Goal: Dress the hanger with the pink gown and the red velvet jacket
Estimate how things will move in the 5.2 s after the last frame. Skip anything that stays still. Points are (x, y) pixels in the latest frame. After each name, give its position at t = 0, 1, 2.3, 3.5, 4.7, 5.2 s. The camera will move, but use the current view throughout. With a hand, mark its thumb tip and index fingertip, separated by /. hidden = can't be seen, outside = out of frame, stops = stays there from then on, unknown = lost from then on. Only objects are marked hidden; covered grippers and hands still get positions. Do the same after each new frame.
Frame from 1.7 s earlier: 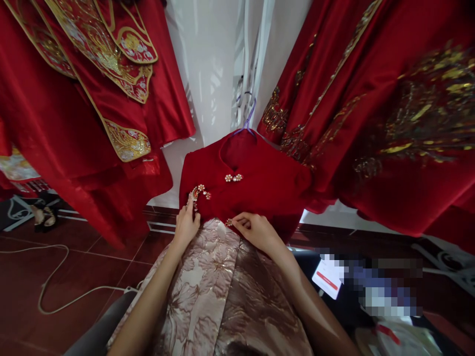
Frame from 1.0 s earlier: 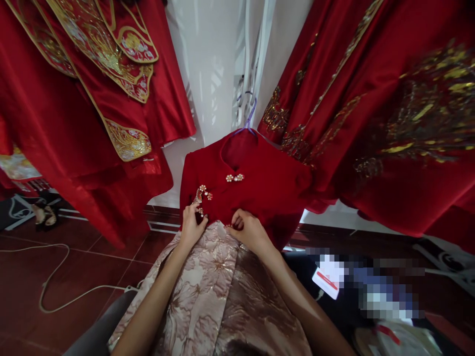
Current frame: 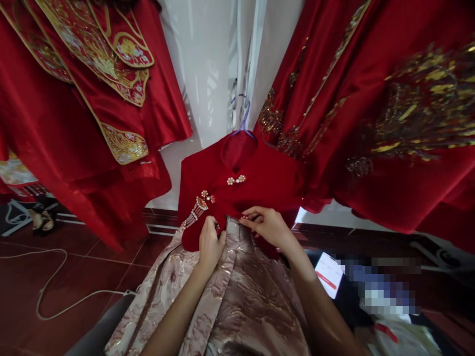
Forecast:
red velvet jacket: (242, 192) (242, 192) (242, 192) (242, 191) (243, 198) (244, 168)
left hand: (223, 232)/(222, 227) (222, 235)/(218, 229) (220, 235)/(217, 229) (208, 197)/(209, 196) (238, 182)/(238, 182) (206, 167)/(205, 145)
right hand: (241, 221)/(242, 217) (226, 230)/(217, 220) (234, 226)/(227, 220) (235, 233)/(233, 231) (248, 184)/(248, 177) (240, 162)/(268, 155)

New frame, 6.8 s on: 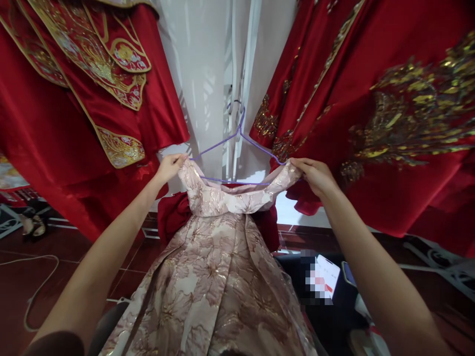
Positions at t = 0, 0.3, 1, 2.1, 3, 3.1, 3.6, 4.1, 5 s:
red velvet jacket: (174, 215) (174, 215) (174, 215) (174, 215) (174, 215) (174, 215) (174, 215) (175, 219) (206, 189)
pink floral brocade gown: (221, 275) (219, 277) (218, 279) (217, 278) (215, 278) (215, 278) (214, 277) (214, 278) (217, 287)
left hand: (187, 158)/(183, 168) (180, 182)/(177, 191) (217, 183)/(215, 191) (181, 176)/(181, 179) (181, 177)/(183, 178) (179, 177)/(181, 178) (196, 157)/(200, 158) (182, 208)/(182, 206) (224, 152)/(221, 152)

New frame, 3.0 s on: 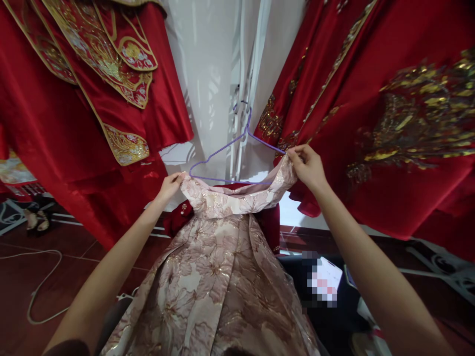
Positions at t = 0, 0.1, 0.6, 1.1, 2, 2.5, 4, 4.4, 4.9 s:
red velvet jacket: (178, 218) (178, 218) (178, 218) (180, 216) (212, 187) (212, 180) (241, 178) (241, 177) (238, 197)
pink floral brocade gown: (221, 275) (221, 275) (222, 274) (220, 275) (223, 281) hidden (217, 301) stops
purple wire hanger: (243, 153) (243, 153) (245, 153) (244, 153) (247, 154) hidden (243, 135) stops
left hand: (185, 175)/(187, 176) (183, 175)/(185, 176) (201, 156)/(205, 157) (186, 206)/(186, 204) (230, 151)/(227, 151) (215, 155)/(210, 160) (219, 174)/(212, 170) (218, 177)/(214, 173) (230, 191)/(232, 185)
right hand: (289, 151)/(289, 153) (289, 151)/(289, 153) (286, 154)/(287, 156) (285, 155)/(285, 157) (282, 155)/(281, 166) unknown

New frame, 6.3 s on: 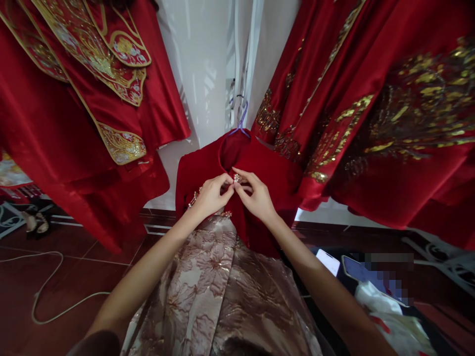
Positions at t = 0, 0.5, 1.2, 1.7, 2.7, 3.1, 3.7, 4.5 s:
left hand: (234, 188)/(235, 188) (228, 197)/(241, 204) (217, 216)/(218, 208) (202, 199)/(195, 194) (203, 196)/(201, 190) (202, 196)/(201, 191) (200, 195)/(201, 193) (205, 229)/(202, 215)
right hand: (236, 188)/(235, 171) (249, 210)/(249, 196) (219, 216)/(217, 201) (220, 209)/(220, 199) (208, 194)/(210, 192) (209, 194)/(209, 193) (210, 194)/(209, 194) (227, 216)/(224, 215)

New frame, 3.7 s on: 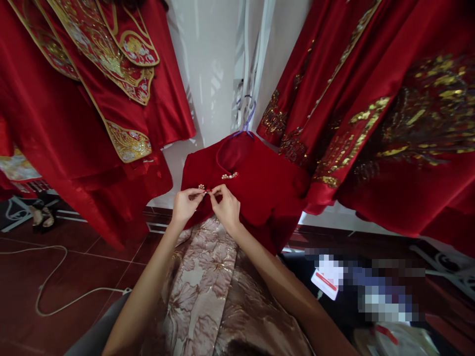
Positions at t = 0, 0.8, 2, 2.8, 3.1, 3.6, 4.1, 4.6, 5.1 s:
left hand: (205, 195)/(205, 192) (209, 229)/(205, 215) (206, 219)/(202, 210) (234, 234)/(230, 235) (230, 236)/(223, 227) (231, 240)/(229, 232) (230, 237)/(229, 231) (232, 240)/(223, 228) (232, 239)/(229, 233)
right hand: (215, 195)/(213, 194) (231, 217)/(228, 216) (236, 226)/(237, 223) (259, 208)/(259, 205) (239, 237)/(233, 238) (233, 232)/(224, 218) (233, 233)/(223, 219) (241, 218)/(236, 209) (237, 237)/(238, 229)

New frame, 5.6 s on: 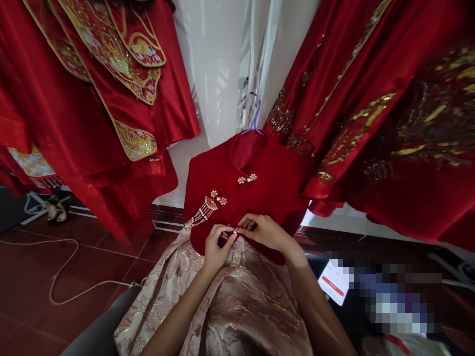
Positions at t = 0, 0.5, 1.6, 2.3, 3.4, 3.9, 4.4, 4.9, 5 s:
left hand: (234, 236)/(234, 231) (234, 233)/(233, 231) (219, 201)/(218, 198) (238, 192)/(241, 183) (239, 182)/(240, 183) (233, 182)/(233, 179) (232, 190)/(237, 177) (228, 173)/(217, 158) (220, 169)/(210, 154)
right hand: (240, 231)/(239, 229) (242, 234)/(241, 232) (246, 238)/(246, 236) (249, 247)/(248, 243) (239, 248)/(239, 242) (233, 252)/(232, 243) (236, 248)/(245, 248) (230, 168)/(246, 162) (230, 172)/(258, 165)

